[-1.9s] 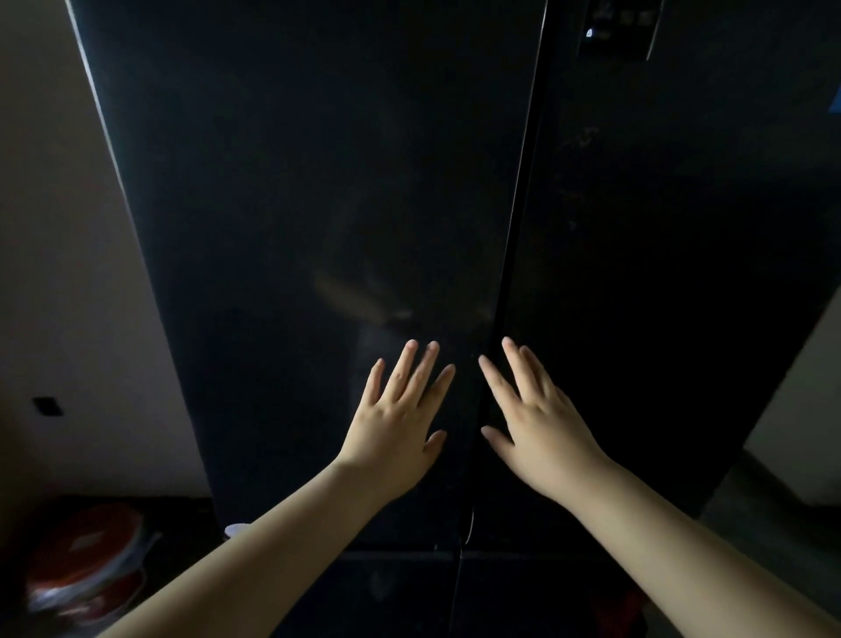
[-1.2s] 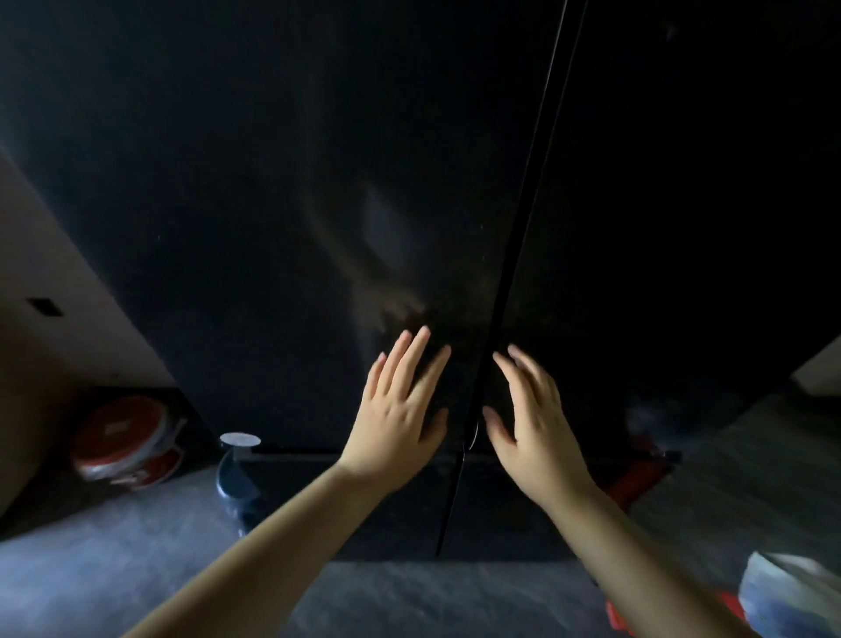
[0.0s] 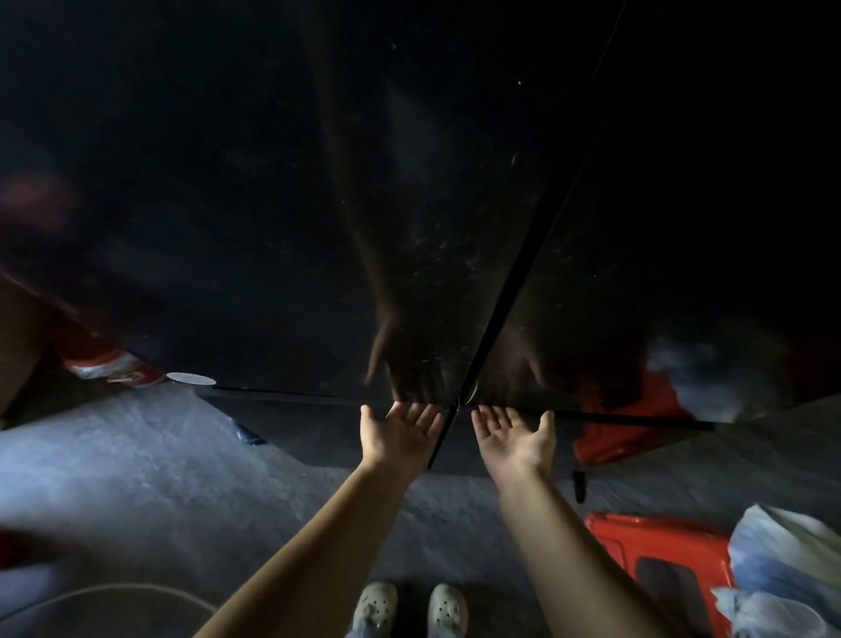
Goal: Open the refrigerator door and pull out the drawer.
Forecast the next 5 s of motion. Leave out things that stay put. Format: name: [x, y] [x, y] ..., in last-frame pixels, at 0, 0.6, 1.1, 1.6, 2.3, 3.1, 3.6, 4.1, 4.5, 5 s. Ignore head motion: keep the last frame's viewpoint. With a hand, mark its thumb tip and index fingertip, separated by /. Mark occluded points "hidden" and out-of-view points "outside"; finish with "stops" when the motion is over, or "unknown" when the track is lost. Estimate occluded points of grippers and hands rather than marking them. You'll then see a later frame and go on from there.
black refrigerator door: [282, 197] [273, 215] [250, 220] [230, 232] [250, 254] [257, 268] [253, 302] [200, 337] outside outside
black refrigerator door with display: [683, 217] [679, 232] [689, 233] [730, 254] outside outside stops
left hand: [371, 401]/[419, 392] [370, 407]/[409, 404] [354, 449]/[402, 431] [332, 493]/[372, 483] [323, 514]/[381, 505] [301, 530]/[366, 522] [236, 594]/[309, 570] outside outside outside
right hand: [542, 406]/[501, 407] [552, 408]/[505, 402] [549, 420]/[511, 413] [547, 450]/[520, 442] [593, 543]/[558, 541] [415, 574]/[458, 496] [359, 602]/[415, 507] outside outside outside

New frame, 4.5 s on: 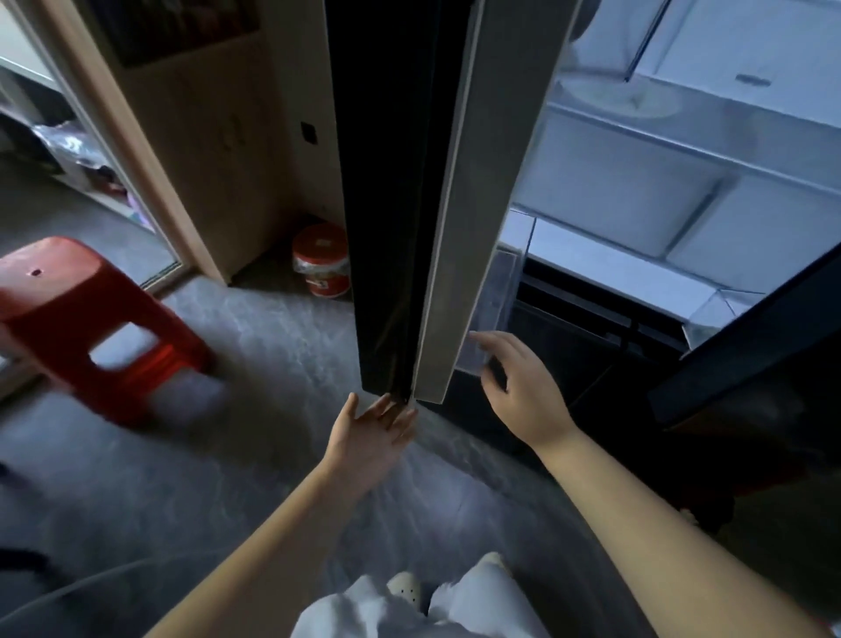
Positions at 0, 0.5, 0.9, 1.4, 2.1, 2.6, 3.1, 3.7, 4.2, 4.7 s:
black refrigerator door: [434, 184] [396, 159] [390, 113] [371, 91] [468, 204] stops
black refrigerator door with display: [762, 362] [762, 362] [762, 362] [762, 362] [762, 362] outside outside outside outside outside
left hand: [358, 395]/[397, 397] [407, 369]/[377, 332] [415, 321]/[390, 275] [367, 310]/[341, 251] [407, 297]/[397, 241] [600, 344]/[626, 289] [679, 376]/[714, 322] [767, 484]/outside outside outside
right hand: [479, 368]/[468, 337] [450, 343]/[426, 300] [447, 312]/[443, 255] [415, 297]/[399, 244] [450, 300]/[444, 248] [698, 367]/[710, 320] [740, 420]/[751, 367] [827, 574]/outside outside outside

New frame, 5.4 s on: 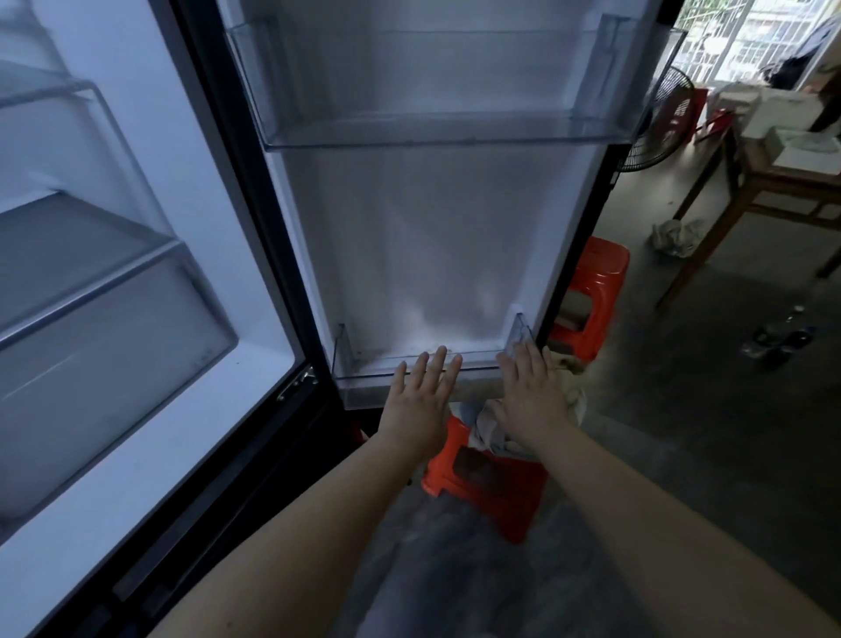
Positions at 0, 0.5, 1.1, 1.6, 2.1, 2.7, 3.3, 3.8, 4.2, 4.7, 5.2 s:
black refrigerator door with display: [434, 197] [424, 197] [354, 342] stops
clear-fronted fridge drawer: [105, 381] [105, 381] [105, 381] [105, 381] [105, 381] [105, 381] [135, 361] [158, 370] [158, 384] [156, 395] [157, 399]
left hand: [443, 402]/[454, 350] [456, 392]/[461, 335] [399, 426]/[364, 374] outside outside outside outside outside outside outside outside
right hand: [488, 400]/[505, 350] [495, 394]/[504, 339] [420, 420]/[407, 367] [109, 459]/[93, 393] outside [14, 376]/outside [47, 377]/outside [67, 412]/[24, 433] [92, 432]/[52, 456] [29, 503]/[56, 480] [31, 530]/[64, 482]

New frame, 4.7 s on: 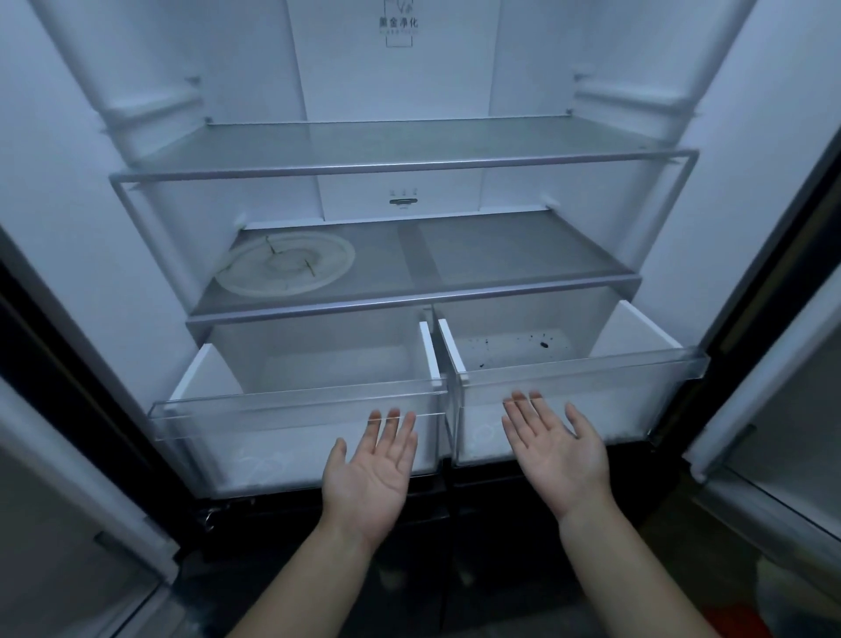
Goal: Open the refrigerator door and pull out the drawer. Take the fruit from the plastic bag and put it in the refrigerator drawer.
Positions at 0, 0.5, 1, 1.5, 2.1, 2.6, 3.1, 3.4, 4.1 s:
left hand: [348, 434]/[388, 412] [369, 443]/[394, 417] [367, 441]/[401, 422] [378, 448]/[401, 425] [413, 421]/[390, 390] [427, 428]/[392, 388] [260, 636]/[182, 572] unknown
right hand: [558, 398]/[521, 388] [557, 416]/[523, 393] [555, 412]/[525, 393] [542, 413]/[534, 405] [489, 406]/[495, 375] [500, 432]/[500, 385] [401, 548]/[367, 507] outside unknown

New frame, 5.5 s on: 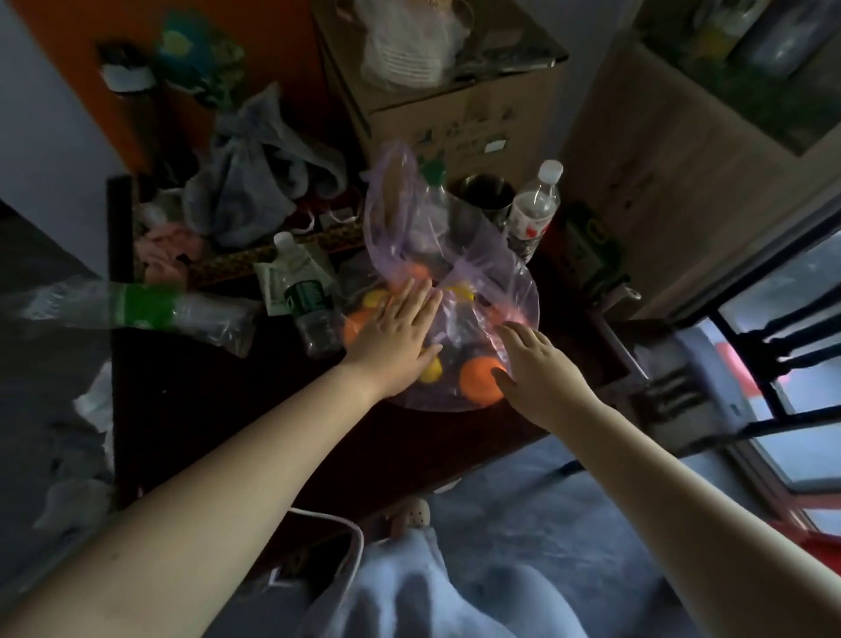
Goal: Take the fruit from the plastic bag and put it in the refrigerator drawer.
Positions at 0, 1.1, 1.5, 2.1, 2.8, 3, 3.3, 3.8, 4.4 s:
purple plastic bag of fruit: [440, 309] [443, 308] [441, 328] [445, 316] [459, 333] [455, 337] [464, 328] [453, 345] [451, 337]
left hand: [442, 339]/[435, 283] [419, 366]/[432, 351] [413, 400]/[422, 399] [428, 308]/[437, 265] [464, 310]/[473, 271] [468, 321]/[475, 288] [470, 343]/[472, 332] [422, 411]/[417, 408] [427, 347]/[439, 306]
right hand: [494, 370]/[496, 323] [526, 360]/[515, 347] [531, 408]/[518, 398] [496, 341]/[494, 294] [577, 382]/[570, 381] [570, 405]/[563, 393] [491, 376]/[493, 332] [497, 418]/[493, 420] [475, 352]/[476, 314]

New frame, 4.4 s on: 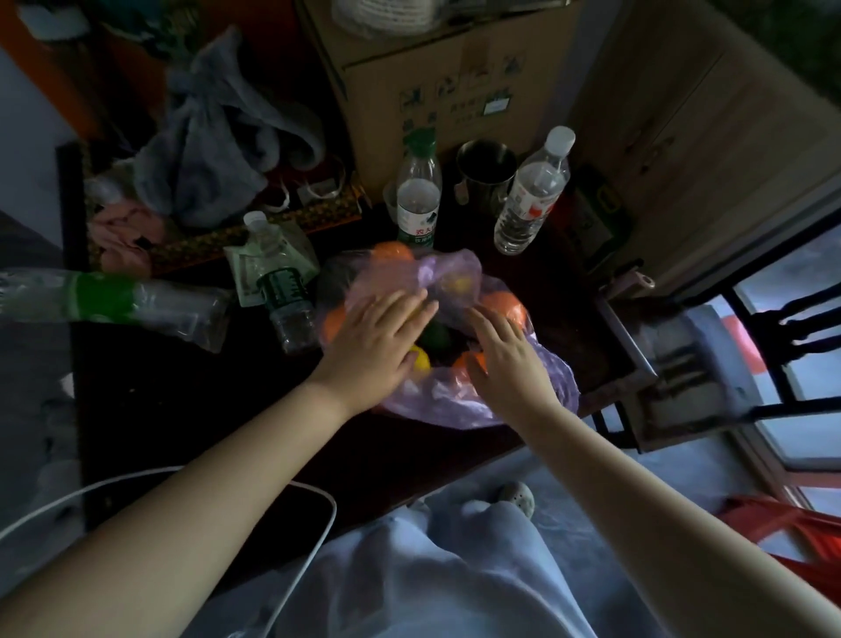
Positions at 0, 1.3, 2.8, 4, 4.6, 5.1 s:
purple plastic bag of fruit: [440, 339] [442, 314] [421, 543] hidden hidden hidden
dark green lime: [435, 338] [439, 322] outside hidden hidden hidden
orange: [502, 313] [502, 313] outside hidden hidden hidden
left hand: [412, 350]/[427, 304] [433, 333]/[440, 307] [837, 626]/[809, 454] unknown
right hand: [467, 353]/[469, 310] [514, 283]/[502, 265] outside unknown

